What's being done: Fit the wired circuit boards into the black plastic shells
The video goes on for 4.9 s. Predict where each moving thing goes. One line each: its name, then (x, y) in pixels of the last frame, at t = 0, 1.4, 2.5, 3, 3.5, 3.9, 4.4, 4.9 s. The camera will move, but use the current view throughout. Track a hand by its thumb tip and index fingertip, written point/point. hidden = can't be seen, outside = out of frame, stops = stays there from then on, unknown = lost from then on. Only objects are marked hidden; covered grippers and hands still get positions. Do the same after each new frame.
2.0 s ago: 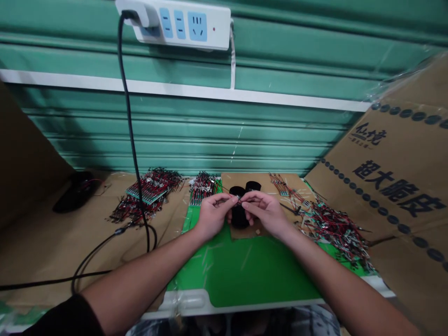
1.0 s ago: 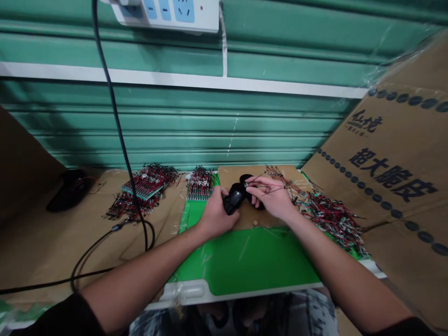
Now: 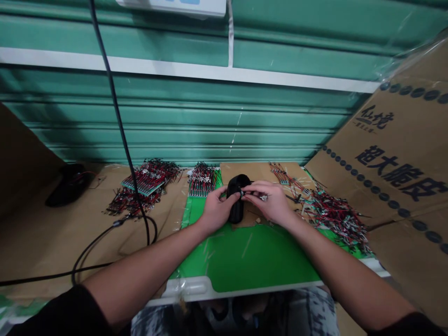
black plastic shell: (236, 199) (236, 199) (237, 205) (232, 198) (227, 196) (241, 211) (240, 214) (236, 212)
left hand: (243, 195)/(240, 191) (243, 192)/(237, 192) (243, 195)/(239, 193) (236, 191)/(232, 191) (233, 187)/(232, 190) (251, 203)/(249, 196) (246, 198)/(248, 201) (242, 197)/(242, 198)
right hand: (243, 195)/(240, 191) (240, 195)/(242, 193) (240, 196)/(246, 202) (244, 197)/(241, 194) (250, 197)/(248, 195) (247, 189)/(248, 192) (245, 189)/(245, 188) (250, 194)/(244, 192)

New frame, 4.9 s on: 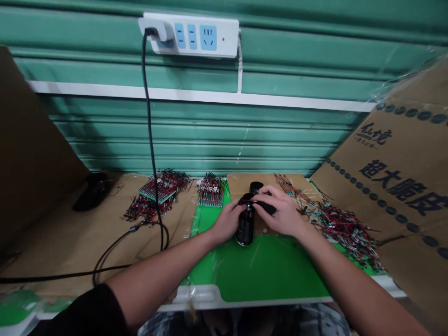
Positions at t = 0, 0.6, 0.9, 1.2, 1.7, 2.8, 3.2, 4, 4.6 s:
black plastic shell: (245, 220) (249, 210) (268, 193) (282, 179) (272, 183) (266, 181) stops
black plastic shell: (258, 191) (258, 191) (258, 191) (258, 191) (249, 203) (252, 216) (252, 216) (251, 220) (251, 220)
small circuit board with red and black wires: hidden hidden hidden hidden hidden hidden (316, 184) (250, 199) (250, 198)
left hand: (250, 206)/(250, 207) (248, 201)/(243, 199) (247, 200)/(249, 196) (256, 215)/(260, 201) (252, 220)/(251, 211) (254, 221)/(249, 216) (252, 217)/(247, 214) (250, 200)/(248, 207) (253, 204)/(248, 202)
right hand: (257, 204)/(251, 201) (251, 244)/(246, 198) (256, 222)/(260, 183) (275, 201)/(275, 180) (264, 203)/(269, 177) (306, 201)/(305, 199) (314, 186)/(313, 185) (254, 199)/(257, 194) (252, 200)/(258, 198)

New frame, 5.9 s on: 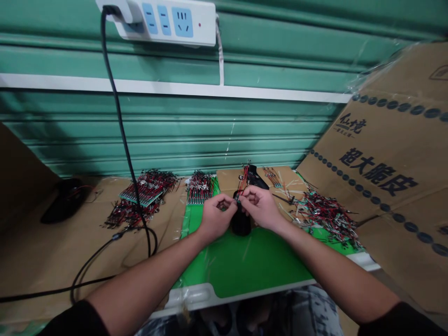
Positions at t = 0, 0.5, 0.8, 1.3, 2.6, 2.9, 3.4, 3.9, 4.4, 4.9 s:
black plastic shell: (241, 217) (241, 217) (241, 217) (241, 217) (241, 217) (241, 217) (241, 217) (241, 217) (241, 217) (240, 205)
small circuit board with red and black wires: (238, 198) (238, 189) (247, 177) (240, 180) (238, 192) (235, 195) (240, 195) (236, 196) (241, 196) (250, 182)
left hand: (239, 204)/(236, 207) (231, 195)/(230, 199) (234, 194)/(232, 197) (233, 191)/(231, 194) (238, 197)/(236, 199) (237, 196)/(236, 197) (238, 202)/(234, 203) (236, 196)/(232, 199) (240, 199)/(231, 192) (241, 221)/(239, 198)
right hand: (237, 199)/(242, 201) (247, 200)/(248, 202) (261, 185)/(261, 186) (248, 193)/(247, 193) (238, 195)/(237, 199) (237, 201)/(235, 204) (240, 194)/(240, 196) (237, 198)/(238, 199) (246, 194)/(243, 193) (252, 186)/(248, 179)

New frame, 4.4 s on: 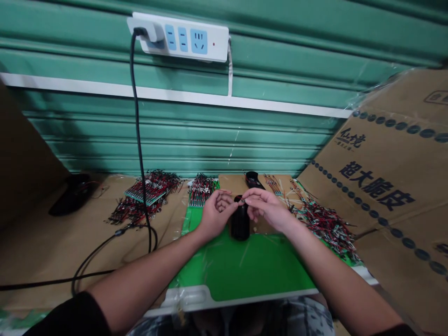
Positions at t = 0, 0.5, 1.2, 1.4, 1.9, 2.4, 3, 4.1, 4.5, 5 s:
black plastic shell: (240, 218) (240, 209) (232, 206) (233, 206) (233, 207) (233, 208) (230, 208) (236, 216) stops
small circuit board with red and black wires: (242, 201) (251, 188) (240, 198) (238, 199) (239, 201) (237, 203) (234, 202) (241, 206) (244, 202) (243, 202)
left hand: (240, 203)/(232, 196) (240, 225)/(240, 202) (238, 202)/(233, 199) (239, 203)/(234, 198) (240, 204)/(234, 198) (238, 202)/(232, 197) (234, 200)/(228, 198) (248, 214)/(244, 205) (247, 211)/(246, 207) (242, 206)/(241, 209)
right hand: (246, 199)/(244, 198) (253, 191)/(249, 185) (244, 201)/(240, 197) (243, 203)/(238, 199) (241, 205)/(236, 200) (239, 202)/(241, 201) (239, 210)/(238, 201) (242, 202)/(242, 202) (241, 202)/(241, 201) (247, 198)/(242, 197)

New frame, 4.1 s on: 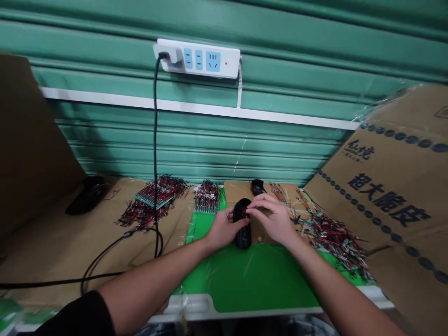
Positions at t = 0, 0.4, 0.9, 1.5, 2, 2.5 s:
black plastic shell: (242, 224) (245, 227) (243, 226) (243, 220) (257, 196) (261, 189)
left hand: (254, 222)/(250, 213) (253, 219)/(253, 216) (249, 214)/(247, 217) (248, 211)/(241, 207) (248, 217)/(246, 209) (245, 223)/(248, 225)
right hand: (249, 209)/(249, 210) (248, 209)/(248, 208) (254, 206)/(249, 205) (240, 240)/(240, 205) (255, 212)/(256, 186) (259, 198)/(261, 179)

